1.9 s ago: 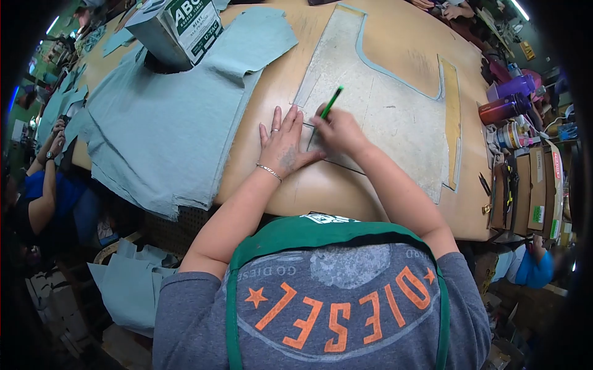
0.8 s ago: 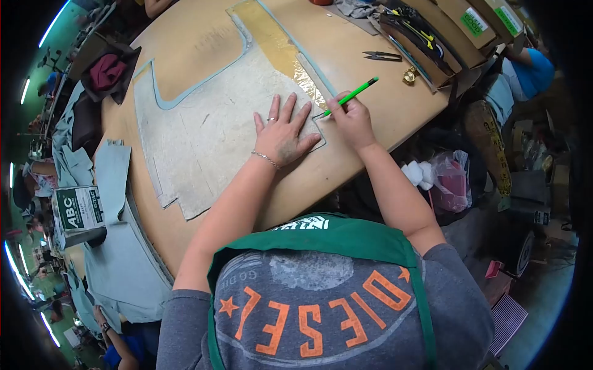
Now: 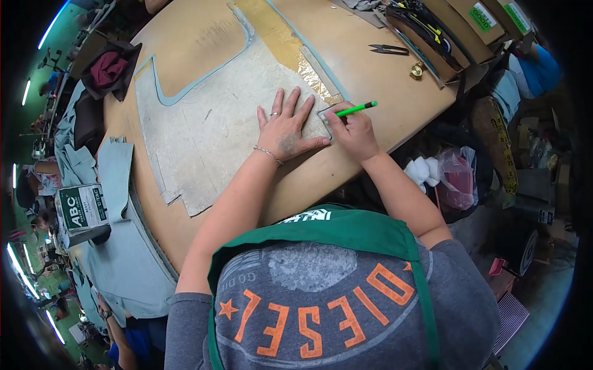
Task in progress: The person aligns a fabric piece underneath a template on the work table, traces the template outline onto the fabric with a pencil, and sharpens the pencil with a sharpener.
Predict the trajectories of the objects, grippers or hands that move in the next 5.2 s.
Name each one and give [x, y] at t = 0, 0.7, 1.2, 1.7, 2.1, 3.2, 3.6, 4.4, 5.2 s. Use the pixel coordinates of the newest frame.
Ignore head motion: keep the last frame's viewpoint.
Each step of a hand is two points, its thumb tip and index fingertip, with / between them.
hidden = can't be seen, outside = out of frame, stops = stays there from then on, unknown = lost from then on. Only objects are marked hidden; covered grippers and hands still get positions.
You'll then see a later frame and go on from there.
green pencil: [352, 110] [352, 116] [364, 114] [365, 89] [357, 93] [384, 87] [384, 85] [383, 84] [341, 70]
right hand: [326, 115]/[332, 113] [329, 121]/[334, 119] [340, 120]/[344, 122] [339, 95]/[343, 96] [336, 98]/[341, 98] [369, 81]/[367, 85] [372, 79]/[369, 83] [374, 80]/[369, 82] [336, 88]/[347, 84]

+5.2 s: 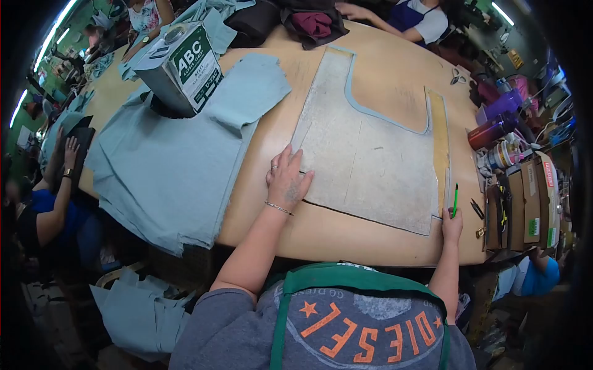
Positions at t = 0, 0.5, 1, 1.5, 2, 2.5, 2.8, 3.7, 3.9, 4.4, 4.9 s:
green pencil: [455, 202] [456, 203] [450, 173] [329, 149] [330, 148] [330, 149] [328, 151] [336, 142] [373, 132] [359, 37] [350, 36]
U-shaped light blue fabric piece: [385, 120] [386, 119] [386, 118] [392, 115] [374, 131] [376, 134] [375, 132] [374, 126] stops
left hand: [311, 175]/[299, 153] [303, 169]/[296, 150] [302, 164]/[295, 146] [307, 77]/[301, 71] [335, 49]/[333, 46] [332, 47]/[329, 45] [329, 46]/[327, 43] [332, 51]/[328, 45] [340, 68]/[336, 61] [344, 67]/[340, 58] [345, 66]/[343, 58]
right hand: [445, 209]/[450, 211] [445, 210]/[451, 212] [445, 181]/[450, 182] [339, 148]/[344, 145] [338, 147]/[344, 144] [340, 148]/[343, 143] [342, 151]/[343, 144] [345, 140]/[348, 137] [359, 131]/[359, 131] [349, 36]/[345, 40] [338, 36]/[340, 39]

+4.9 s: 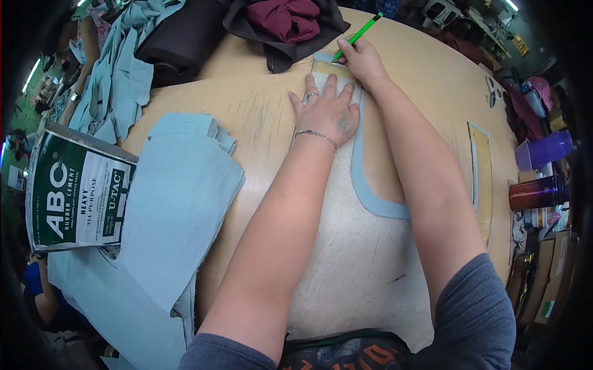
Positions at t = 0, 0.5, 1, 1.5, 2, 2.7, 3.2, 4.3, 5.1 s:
green pencil: [357, 37] [343, 33] [394, 59] [382, 115] [388, 109] [435, 230] [499, 186] [386, 78] [437, 126]
left hand: [351, 105]/[347, 83] [353, 105]/[348, 83] [354, 105]/[348, 83] [337, 104]/[335, 85] [343, 169]/[336, 138] [337, 163]/[330, 136] unknown
right hand: [335, 39]/[337, 42] [328, 42]/[333, 42] [374, 59]/[373, 63] [360, 116]/[366, 112] [363, 111]/[366, 111] [411, 225]/[417, 222] [487, 189]/[482, 189] [369, 81]/[373, 84] [419, 127]/[412, 127]

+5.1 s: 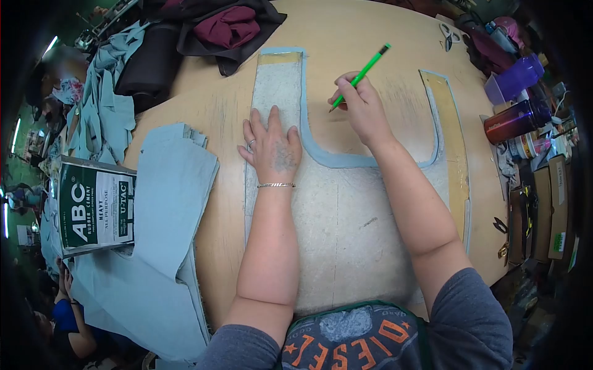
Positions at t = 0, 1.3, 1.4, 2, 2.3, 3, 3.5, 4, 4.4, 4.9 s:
green pencil: [359, 77] [485, 197] [479, 208] [472, 201] [472, 197] [475, 193] [474, 193] [473, 196] stops
U-shaped gray template with yellow tape: [357, 226] [357, 226] [357, 226] [364, 233] stops
U-shaped light blue fabric piece: [358, 161] [358, 161] [358, 161] [370, 150] [372, 152] [371, 149] [379, 154] [376, 158] [381, 163] [384, 168]
left hand: [292, 132]/[272, 111] [242, 178]/[231, 164] [246, 227]/[229, 208] [259, 244]/[241, 226] [258, 243]/[240, 226] [260, 241]/[243, 222] [259, 239]/[240, 223] [257, 235]/[240, 216] [258, 236]/[241, 220] [257, 238]/[242, 223]
right hand: [340, 83]/[338, 85] [474, 207]/[479, 205] [469, 219]/[476, 214] [462, 215]/[473, 206] [461, 211]/[472, 203] [460, 205]/[468, 198] [458, 205]/[468, 197] [459, 209]/[469, 201] [459, 210]/[469, 201] [460, 213]/[469, 205]

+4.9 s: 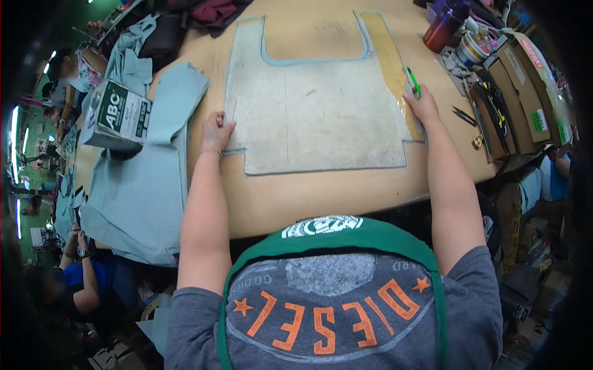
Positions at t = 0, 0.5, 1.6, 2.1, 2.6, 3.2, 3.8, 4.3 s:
green pencil: [414, 81] [417, 52] [264, 46] [267, 34] [260, 43] [378, 20] [343, 15] [271, 33]
left hand: [233, 124]/[223, 115] [252, 107]/[242, 94] [274, 79]/[255, 51] unknown
right hand: [404, 95]/[415, 91] [402, 56]/[398, 62] [258, 52]/[260, 47] [259, 44]/[262, 43] [260, 51]/[264, 50] [368, 25]/[369, 27] [331, 16]/[332, 20] [261, 39]/[265, 39]

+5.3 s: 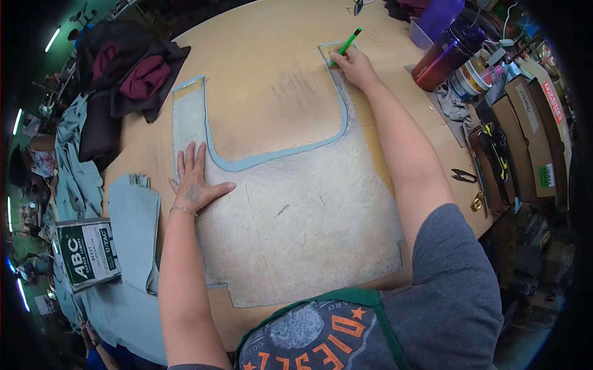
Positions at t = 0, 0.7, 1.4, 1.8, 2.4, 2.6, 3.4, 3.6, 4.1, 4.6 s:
green pencil: [346, 46] [394, 44] [346, 25] [354, 24] [381, 31] [372, 33] [405, 90] [409, 96] [416, 114] [449, 224]
left hand: [231, 192]/[202, 145] [361, 84]/[348, 63] [357, 90]/[342, 59] [356, 89]/[340, 59] unknown
right hand: [331, 55]/[334, 54] [388, 35]/[383, 39] [335, 27]/[339, 29] [343, 26]/[345, 25] [367, 31]/[368, 34] [361, 36]/[364, 38] [394, 95]/[396, 95] [398, 102]/[400, 102] [404, 119]/[406, 117] [428, 221]/[429, 219]

